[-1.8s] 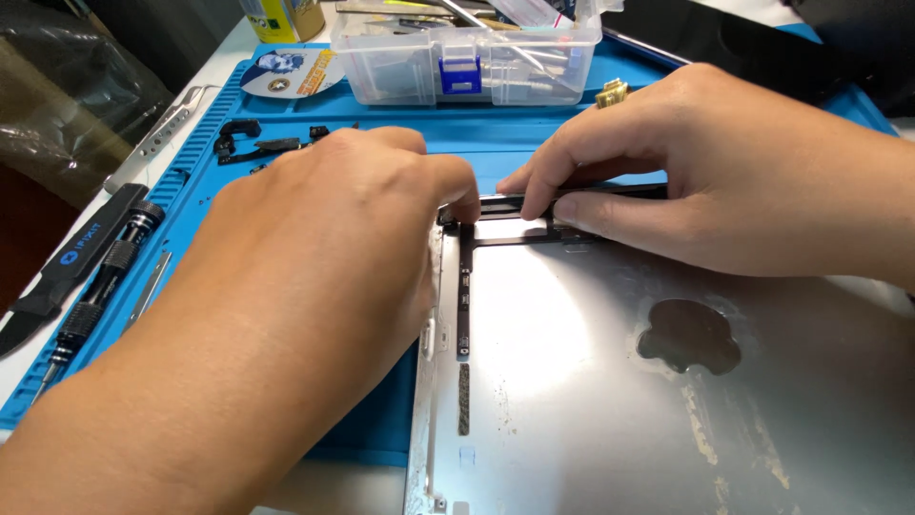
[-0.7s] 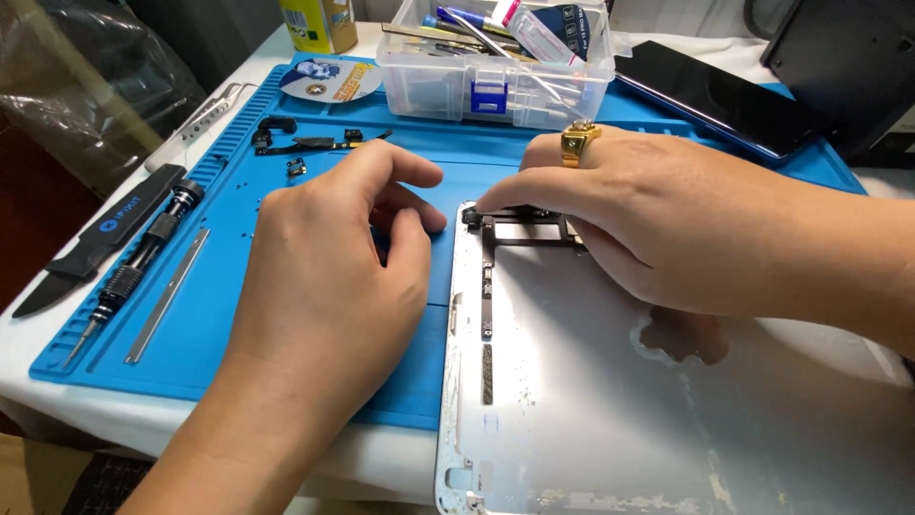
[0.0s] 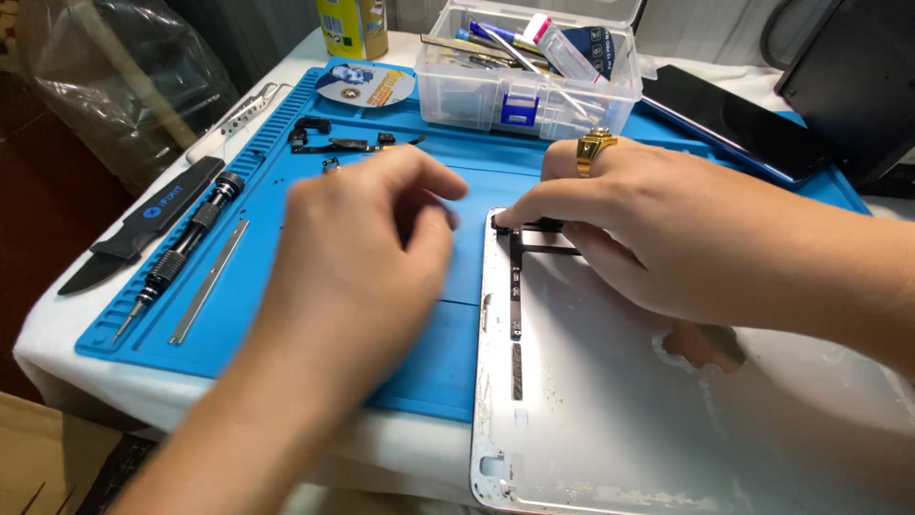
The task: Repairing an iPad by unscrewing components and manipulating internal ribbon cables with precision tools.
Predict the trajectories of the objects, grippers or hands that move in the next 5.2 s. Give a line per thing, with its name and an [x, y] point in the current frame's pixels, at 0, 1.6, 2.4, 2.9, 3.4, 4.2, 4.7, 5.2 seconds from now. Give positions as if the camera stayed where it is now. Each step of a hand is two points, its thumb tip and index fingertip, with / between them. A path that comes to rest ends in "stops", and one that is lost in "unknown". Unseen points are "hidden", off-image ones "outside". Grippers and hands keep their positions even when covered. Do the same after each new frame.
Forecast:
small camera module with flex cable: [330, 164] [453, 222] [502, 263] [498, 325] [492, 329] stops
left hand: [423, 214]/[459, 195] [440, 219]/[449, 195] [467, 248]/[476, 269] [400, 246]/[426, 251] [401, 247]/[427, 260] [410, 253]/[431, 263] stops
right hand: [581, 226]/[512, 230] [764, 262]/[757, 211] [550, 303]/[547, 290] [536, 342]/[534, 348] [522, 352]/[525, 354] [516, 352]/[520, 358] [532, 345]/[529, 350] [526, 348]/[530, 356]

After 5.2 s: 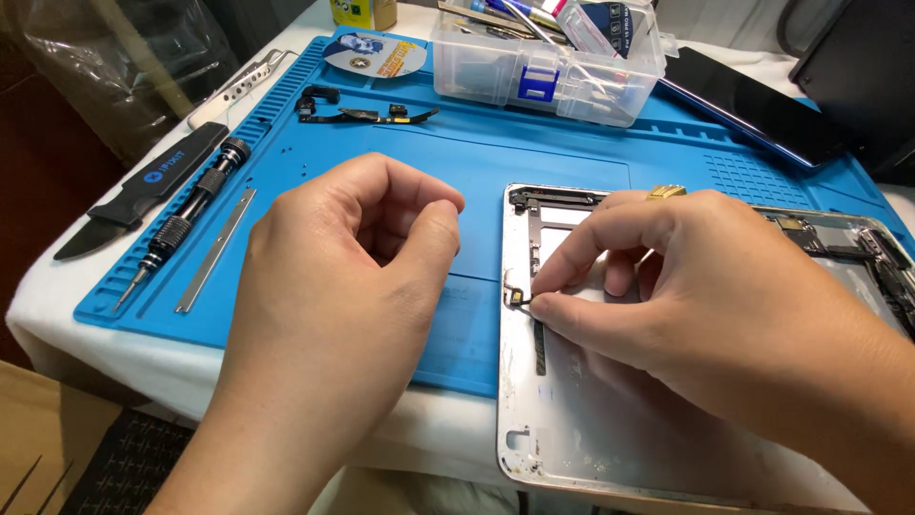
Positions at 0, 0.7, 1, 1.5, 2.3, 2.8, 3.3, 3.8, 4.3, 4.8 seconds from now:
silver iPad rear housing: [703, 332] [703, 332] [703, 332] [703, 332] [703, 332] [703, 332] [703, 332] [712, 318] [618, 297] [650, 366]
small camera module with flex cable: [516, 298] [514, 297] [516, 298] [518, 296] [508, 296] [625, 215] stops
black precision screwdriver: [184, 219] [184, 219] [184, 219] [184, 219] [184, 219] [184, 219] [184, 219] [184, 219] [184, 219] [204, 193]
left hand: [442, 219]/[461, 234] [440, 222]/[458, 236] [441, 222]/[460, 233] [443, 220]/[464, 232] [442, 222]/[461, 236] [445, 220]/[464, 233] [435, 232]/[462, 242] [530, 443]/[506, 473] [436, 162]/[419, 152] [198, 167]/[183, 182]
right hand: [546, 318]/[549, 327] [605, 359]/[552, 329] [603, 364]/[544, 338] [608, 345]/[548, 331] [602, 336]/[520, 319] [616, 344]/[549, 312] [615, 329]/[542, 303] [638, 214]/[613, 194] [728, 177]/[678, 133] [806, 280]/[778, 210]

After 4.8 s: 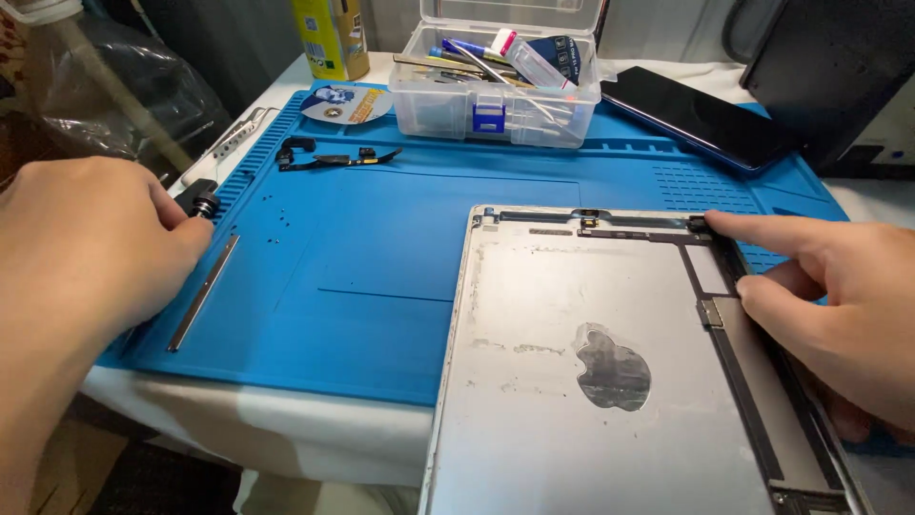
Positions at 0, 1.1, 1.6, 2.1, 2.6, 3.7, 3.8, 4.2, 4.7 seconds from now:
silver iPad rear housing: [613, 368] [574, 380] stops
black precision screwdriver: [179, 243] [112, 151] [130, 152] [154, 135] [413, 183] [373, 172] [276, 132] [139, 137] [125, 123]
left hand: [173, 220]/[161, 234] [71, 119]/[120, 134] [96, 122]/[122, 129] [117, 108]/[167, 124] [392, 158]/[343, 132] [339, 143]/[288, 111] [247, 98]/[206, 74] [116, 83]/[111, 71] [91, 72]/[137, 98]
right hand: [742, 273]/[715, 207] [564, 160]/[542, 166] [566, 164]/[545, 168] [556, 176]/[544, 168] [527, 228]/[524, 207] [533, 225]/[527, 199] [541, 209]/[529, 178] [548, 187]/[526, 162] [552, 185]/[527, 165]

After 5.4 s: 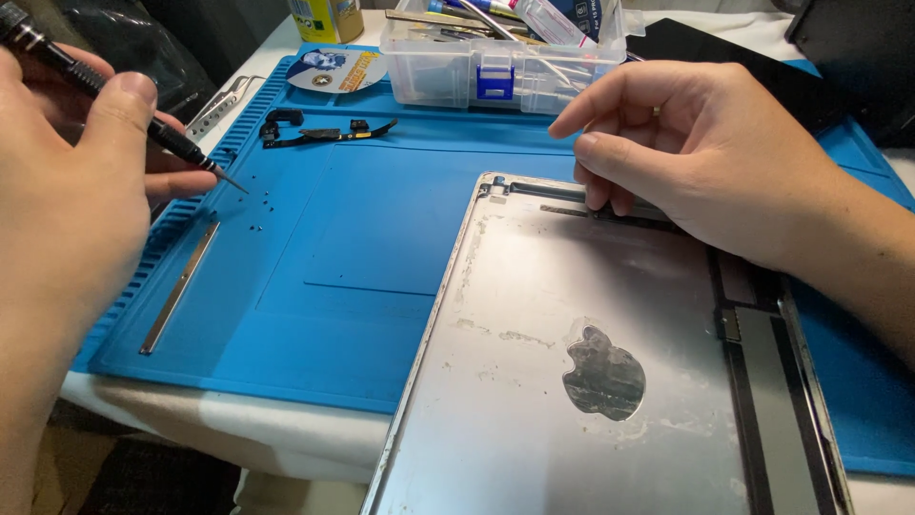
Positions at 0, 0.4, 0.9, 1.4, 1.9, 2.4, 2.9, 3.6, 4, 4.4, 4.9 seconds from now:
silver iPad rear housing: [603, 373] [603, 373] [603, 373] [603, 373] [603, 373] [603, 373] [603, 373] [603, 373] [603, 373] [605, 357] [603, 344]
black precision screwdriver: [122, 103] [129, 121] [239, 100] [443, 129] [447, 133] [446, 136] [446, 134] [301, 105] [116, 101] [86, 106] [139, 277]
left hand: [119, 77]/[109, 66] [130, 97]/[112, 83] [217, 48]/[234, 78] [433, 98]/[430, 110] [441, 99]/[432, 113] [445, 107]/[435, 114] [443, 103]/[432, 113] [272, 80]/[297, 88] [73, 95]/[101, 93] [68, 138]/[83, 169] [150, 270]/[213, 215]
right hand: [586, 149]/[558, 135] [585, 150]/[562, 143] [568, 172]/[554, 150] [562, 198]/[560, 173] [563, 194]/[565, 184] [565, 195]/[570, 188] [565, 204]/[568, 180] [626, 152]/[602, 139] [625, 151]/[613, 153] [629, 178]/[613, 178] [637, 169]/[616, 169]

